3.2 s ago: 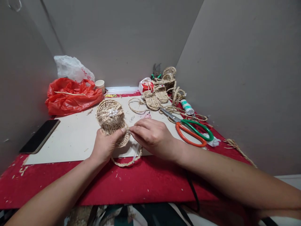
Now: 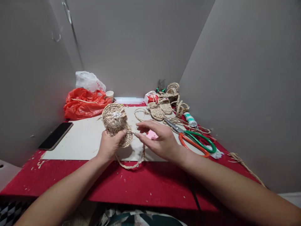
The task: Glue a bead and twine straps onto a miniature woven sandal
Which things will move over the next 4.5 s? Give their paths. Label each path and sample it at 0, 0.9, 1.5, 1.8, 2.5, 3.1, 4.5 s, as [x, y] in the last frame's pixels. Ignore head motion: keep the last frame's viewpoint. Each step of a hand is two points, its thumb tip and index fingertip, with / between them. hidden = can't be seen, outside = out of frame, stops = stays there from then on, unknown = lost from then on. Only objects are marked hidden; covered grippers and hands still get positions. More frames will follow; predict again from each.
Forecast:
miniature woven sandal with white beads: [117, 124] [121, 125] [123, 128] [116, 125] [123, 124] [126, 126] [113, 120]
pink hot glue gun: [152, 134] [152, 134] [152, 134] [152, 134] [152, 134] [152, 134] [180, 115]
left hand: [127, 129]/[126, 127] [132, 134]/[130, 134] [131, 133]/[130, 131] [126, 129]/[125, 124] [133, 134]/[131, 133] [135, 134]/[134, 132] [122, 125]/[121, 122]
right hand: [137, 134]/[135, 128] [136, 135]/[136, 140] [135, 139]/[130, 138] [140, 129]/[136, 120] [137, 137]/[140, 142] [138, 138]/[142, 143] [176, 118]/[174, 116]

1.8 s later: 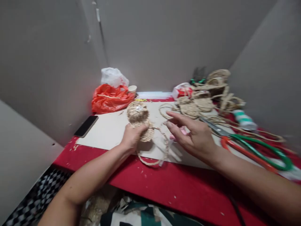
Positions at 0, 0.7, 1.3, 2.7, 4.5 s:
miniature woven sandal with white beads: [140, 120] [147, 119] [150, 122] [136, 115] [138, 115]
braided twine strap: [156, 163] [162, 164] [164, 166] [156, 158] [154, 159]
pink hot glue gun: [184, 130] [184, 130] [184, 130] [228, 113] [174, 143]
left hand: [151, 125]/[149, 120] [158, 131]/[156, 129] [161, 131]/[159, 128] [146, 120]/[145, 117] [147, 122]/[146, 123]
right hand: [168, 126]/[163, 116] [163, 134]/[166, 140] [164, 135]/[169, 141] [222, 117]/[217, 113] [162, 147]/[163, 150]

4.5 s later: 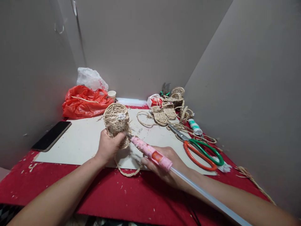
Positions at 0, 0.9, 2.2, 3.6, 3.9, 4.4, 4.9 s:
miniature woven sandal with white beads: [117, 124] [114, 123] [121, 126] [139, 107] [140, 108] [119, 114] [123, 118]
braided twine strap: [134, 174] [135, 172] [139, 178] [143, 169] [144, 172] stops
pink hot glue gun: [153, 154] hidden hidden hidden hidden hidden [164, 140]
left hand: [127, 132]/[125, 132] [125, 129]/[122, 127] [131, 136]/[129, 135] [140, 141]/[140, 139] [139, 139]/[138, 132] [133, 136]/[134, 129] [135, 138]/[134, 131]

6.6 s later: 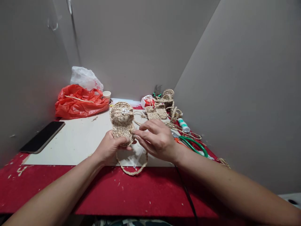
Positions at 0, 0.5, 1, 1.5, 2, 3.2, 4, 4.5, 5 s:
miniature woven sandal with white beads: [122, 122] [123, 122] [125, 122] [120, 122] [118, 122] [120, 119] [116, 116] [98, 112] [115, 125]
braided twine strap: [137, 173] [138, 173] [138, 173] [137, 172] [135, 172] [134, 173] [131, 172] [128, 166] [126, 162]
left hand: [133, 140]/[133, 137] [133, 142]/[131, 139] [131, 142]/[132, 139] [127, 134]/[128, 132] [127, 133]/[128, 132] [129, 132]/[127, 135] [124, 129]/[121, 134] [111, 119]/[109, 118] [118, 128]/[117, 130]
right hand: [137, 137]/[135, 135] [136, 137]/[132, 135] [134, 138]/[133, 138] [129, 145]/[128, 135] [130, 143]/[127, 136] [131, 138]/[136, 147] [124, 133]/[124, 141] [145, 112]/[141, 127] [147, 111]/[140, 124]

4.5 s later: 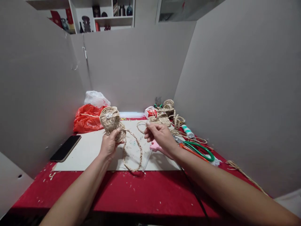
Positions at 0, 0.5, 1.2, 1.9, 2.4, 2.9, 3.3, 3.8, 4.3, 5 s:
miniature woven sandal with white beads: [112, 123] [124, 133] [137, 134] [137, 134] [137, 134] [137, 134] [137, 134] [137, 134] [129, 133] [128, 128]
braided twine strap: [138, 168] [137, 168] [140, 168] [140, 168] [140, 168] [140, 168] [140, 168] [140, 168] [141, 163] [139, 157]
left hand: [121, 128]/[119, 128] [127, 137]/[126, 139] [145, 134]/[141, 138] [139, 136]/[133, 141] [131, 133]/[128, 139] [130, 128]/[126, 138] [137, 131]/[131, 142] [134, 165]/[137, 152] [130, 166]/[135, 164] [124, 163]/[128, 166]
right hand: [147, 121]/[146, 133] [149, 120]/[145, 131] [146, 133]/[136, 138] [139, 164]/[135, 138] [150, 156]/[143, 150] [157, 128]/[159, 140] [152, 133]/[151, 143] [144, 139]/[137, 132] [129, 135]/[131, 127] [131, 130]/[133, 122]

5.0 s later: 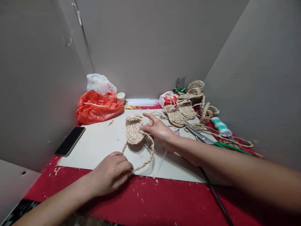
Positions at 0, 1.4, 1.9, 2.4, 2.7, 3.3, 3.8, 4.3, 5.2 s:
miniature woven sandal with white beads: [135, 130] [157, 161] [142, 159] [139, 161] [141, 163] [142, 163] [144, 164] [147, 159] [154, 163]
braided twine strap: [148, 162] [159, 169] [152, 169] [148, 166] [149, 167] [150, 160] [144, 150] [143, 148] [146, 167]
left hand: [129, 173]/[134, 176] [133, 146]/[130, 140] [131, 145]/[125, 146] [131, 153]/[123, 145] [131, 155]/[131, 154] [128, 165]/[135, 157] [124, 159]/[128, 146] [131, 154]/[123, 150] [133, 152]/[125, 136]
right hand: [139, 128]/[142, 115] [158, 146]/[160, 116] [149, 143]/[154, 117] [146, 145]/[151, 121] [147, 148]/[149, 124] [150, 146]/[149, 126] [153, 145]/[152, 124] [153, 145]/[155, 124] [154, 145]/[162, 118]

